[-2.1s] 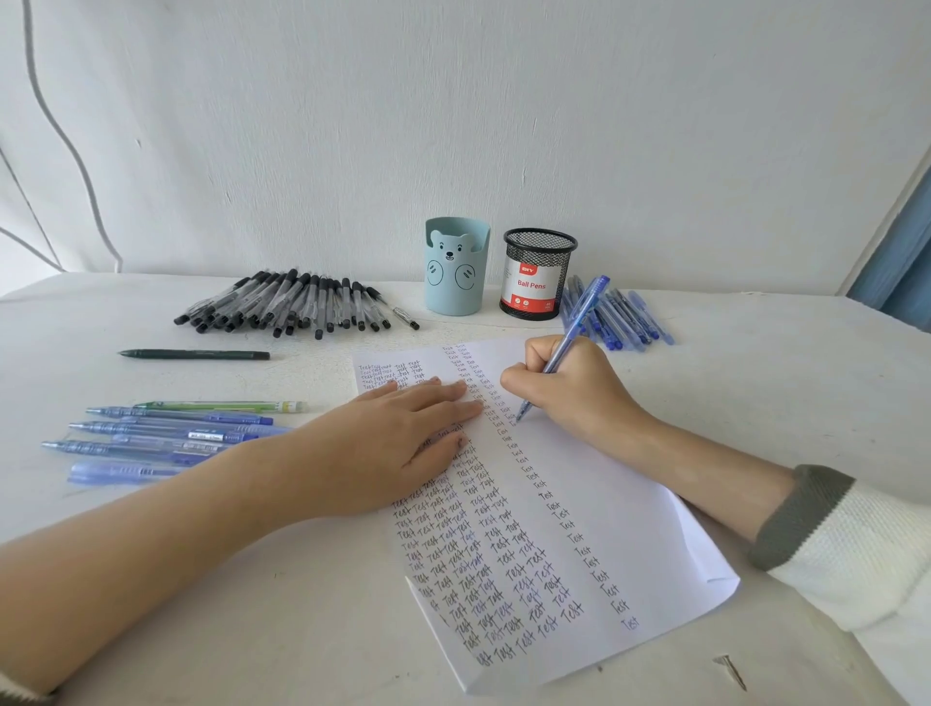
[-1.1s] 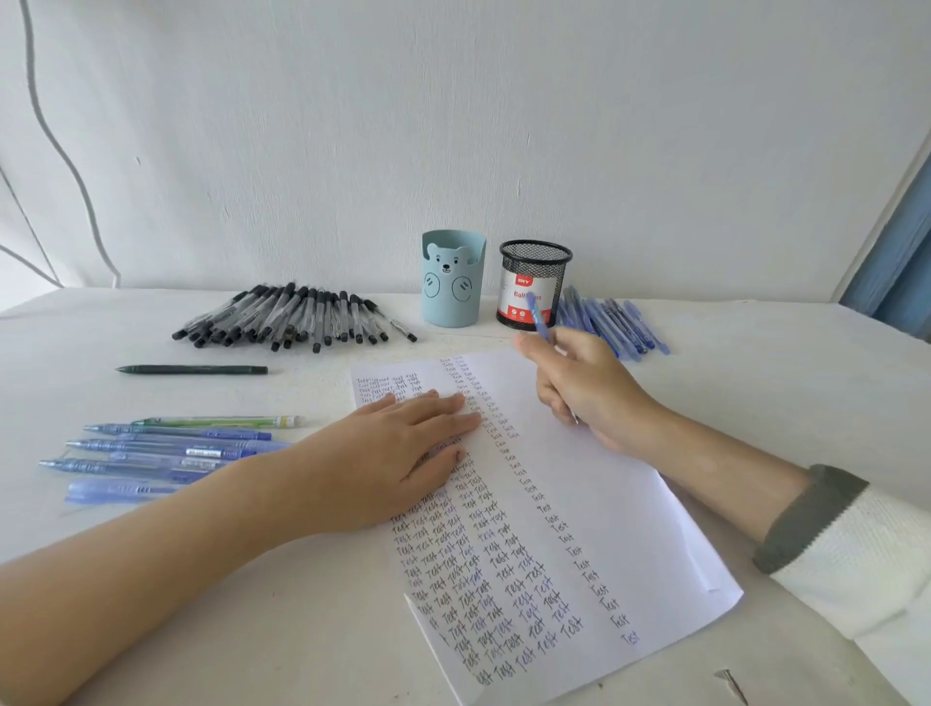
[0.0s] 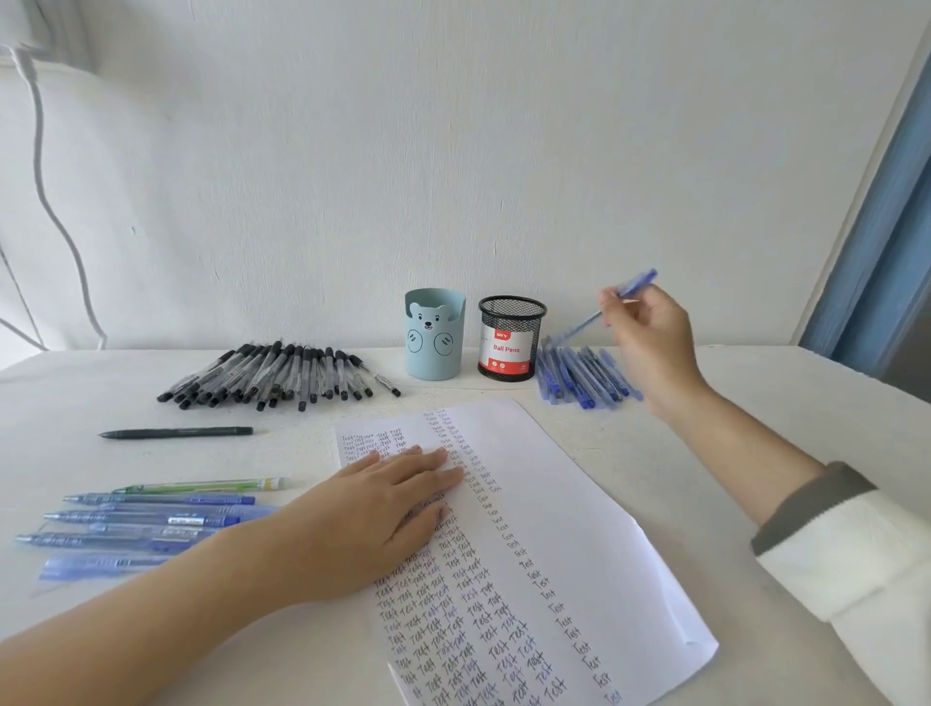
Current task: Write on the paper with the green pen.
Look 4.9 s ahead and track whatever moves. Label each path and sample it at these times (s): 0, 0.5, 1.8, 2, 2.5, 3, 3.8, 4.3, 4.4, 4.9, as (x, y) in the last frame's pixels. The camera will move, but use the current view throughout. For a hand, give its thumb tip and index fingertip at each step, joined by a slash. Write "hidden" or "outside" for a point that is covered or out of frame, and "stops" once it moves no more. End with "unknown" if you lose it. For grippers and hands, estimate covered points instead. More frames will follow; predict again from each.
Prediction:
blue retractable pen: (604, 309) (555, 367) hidden hidden hidden hidden hidden hidden hidden hidden
dark green pen: (177, 432) (177, 432) (458, 501) (449, 497) (550, 417) (537, 425) stops
left hand: (446, 503)/(472, 456) (447, 502)/(473, 455) (450, 494)/(467, 474) (408, 461)/(412, 435) (429, 491)/(441, 471) (426, 489)/(441, 472) (425, 490)/(440, 472) (429, 488)/(440, 471) (427, 486)/(439, 471) (430, 495)/(438, 473)
right hand: (604, 293)/(599, 304) (555, 374)/(554, 375) (476, 439)/(430, 453) (462, 457)/(427, 469) (484, 426)/(485, 435) (479, 452)/(519, 468) stops

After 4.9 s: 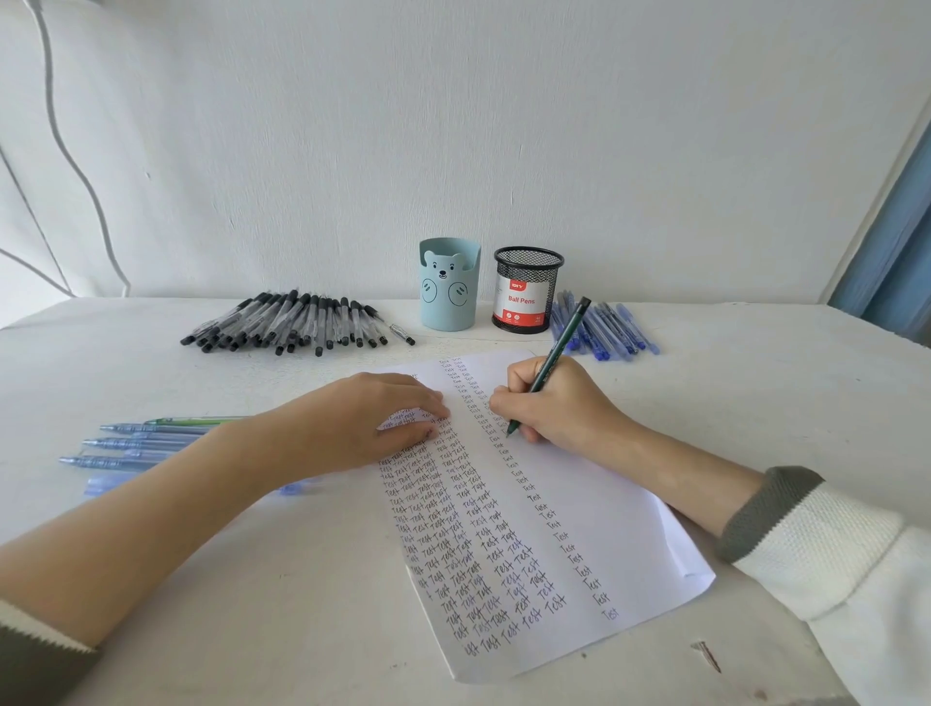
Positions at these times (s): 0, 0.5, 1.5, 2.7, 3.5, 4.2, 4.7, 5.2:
dark green pen: (550, 364) (550, 363) (550, 361) outside outside hidden hidden hidden
left hand: (443, 431)/(451, 416) (443, 428)/(453, 416) (439, 432)/(453, 415) outside outside outside (893, 560)/outside (441, 481)/(462, 452)
right hand: (492, 396)/(530, 410) (494, 398)/(531, 409) (501, 398)/(533, 407) outside outside outside outside (494, 331)/(471, 330)

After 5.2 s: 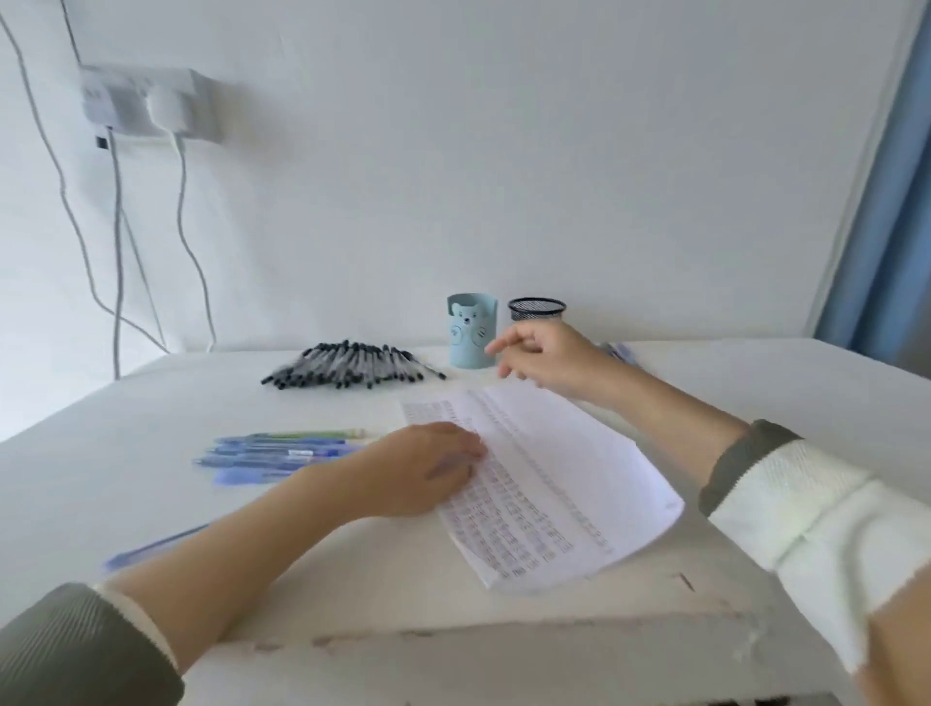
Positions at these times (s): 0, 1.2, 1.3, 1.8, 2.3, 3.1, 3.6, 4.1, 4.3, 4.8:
light green pen with white end: (308, 435) (544, 348) (545, 348) (559, 374) stops
left hand: (470, 468)/(485, 451) (490, 452)/(495, 434) (502, 435)/(504, 416) (493, 438)/(505, 407) stops
right hand: (506, 354)/(489, 354) (534, 320)/(545, 327) (542, 334)/(549, 340) (508, 396)/(546, 398) (515, 408)/(544, 407) (507, 386)/(526, 405) (513, 408)/(547, 421) (506, 410)/(538, 426) (507, 409)/(539, 424) (512, 408)/(545, 420)

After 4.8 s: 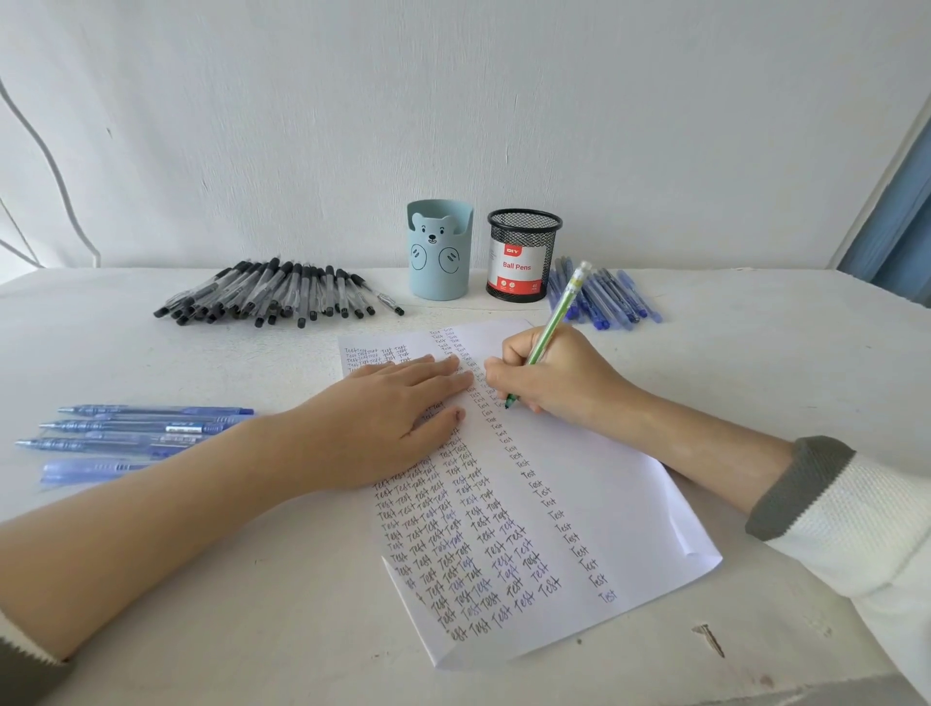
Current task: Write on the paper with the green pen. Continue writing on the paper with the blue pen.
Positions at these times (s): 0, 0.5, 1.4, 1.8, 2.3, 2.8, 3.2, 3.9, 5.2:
light green pen with white end: (548, 333) (546, 334) (544, 333) (580, 300) (858, 338) outside outside hidden hidden
left hand: (464, 410)/(478, 363) (462, 411)/(478, 363) (459, 412)/(478, 362) (462, 413)/(481, 375) (519, 383)/(527, 364) outside outside outside (379, 375)/(396, 382)
right hand: (488, 366)/(532, 388) (485, 366)/(529, 388) (487, 368)/(532, 386) (512, 326)/(535, 354) (717, 334)/(747, 394) outside outside outside (521, 238)/(492, 255)

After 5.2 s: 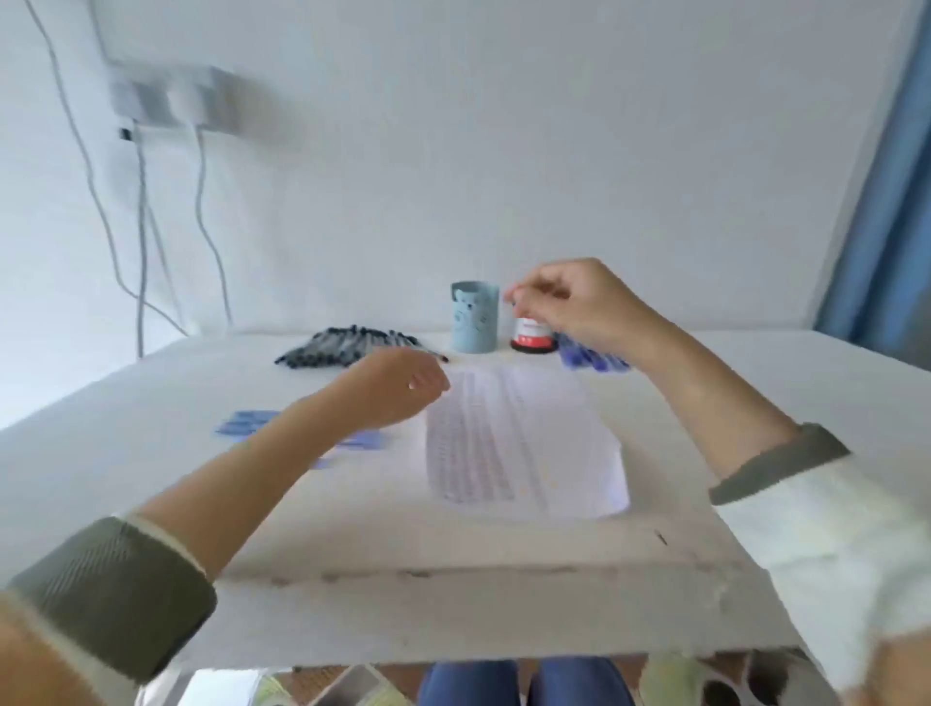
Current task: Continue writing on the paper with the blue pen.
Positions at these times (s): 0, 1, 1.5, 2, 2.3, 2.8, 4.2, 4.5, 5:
pale blue stick pen: hidden (524, 319) (560, 345) (552, 346) (534, 342) (542, 350) (539, 354) (540, 354) (551, 345)
pale blue pen cap: hidden (532, 362) (524, 343) (499, 371) stops
left hand: (436, 384)/(447, 391) (418, 329)/(427, 337) (506, 402)/(506, 378) (463, 396)/(456, 377) stops
right hand: (522, 292)/(506, 302) (511, 273)/(508, 279) (529, 343)/(524, 358) (550, 347)/(538, 345) (497, 345)/(507, 346) (503, 382)/(523, 387) (500, 385)/(522, 389) (501, 385)/(523, 388) (502, 366)/(522, 378)

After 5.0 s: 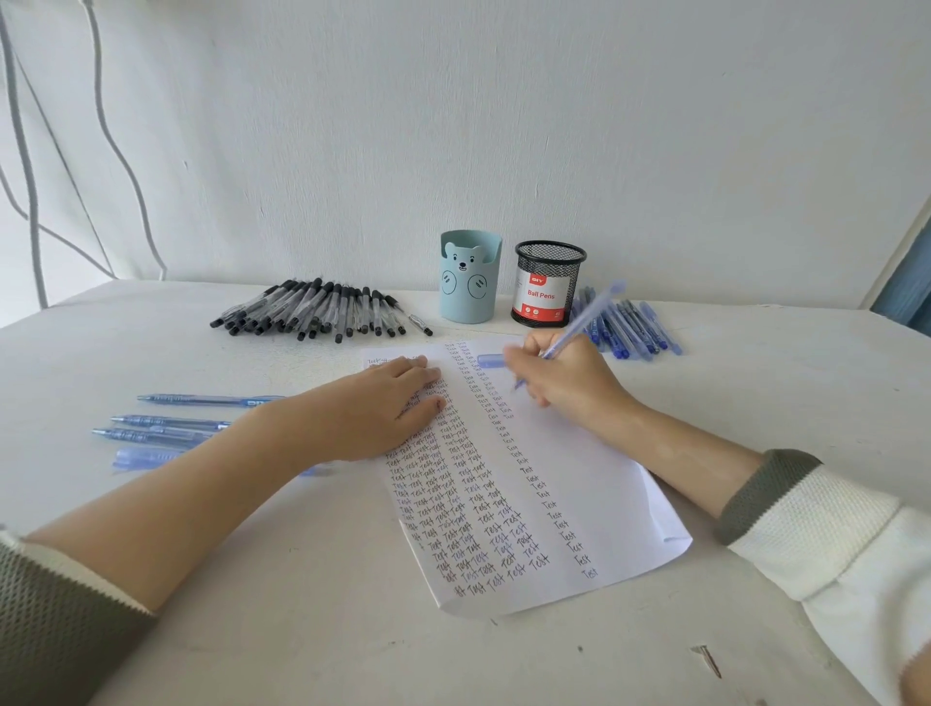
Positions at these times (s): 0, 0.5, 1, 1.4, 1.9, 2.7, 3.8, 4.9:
pale blue stick pen: (569, 333) (586, 340) (564, 355) (530, 359) (561, 332) (586, 301) hidden hidden
pale blue pen cap: (495, 361) (495, 361) (495, 361) (487, 361) (562, 259) hidden hidden hidden
blue retractable pen with dark blue end: (177, 422) (177, 422) (177, 422) (177, 422) (177, 422) (177, 422) hidden (445, 362)
left hand: (441, 400)/(443, 364) (443, 399)/(444, 363) (443, 398)/(444, 362) (443, 398)/(444, 362) (446, 402)/(444, 363) (447, 399)/(445, 358) (301, 412)/(301, 371) (440, 352)/(459, 348)
right hand: (501, 355)/(527, 375) (562, 309)/(542, 279) (562, 355)/(540, 351) (532, 358)/(496, 344) (561, 227)/(532, 306) (596, 300)/(596, 287) (449, 322)/(459, 318) (498, 374)/(480, 363)

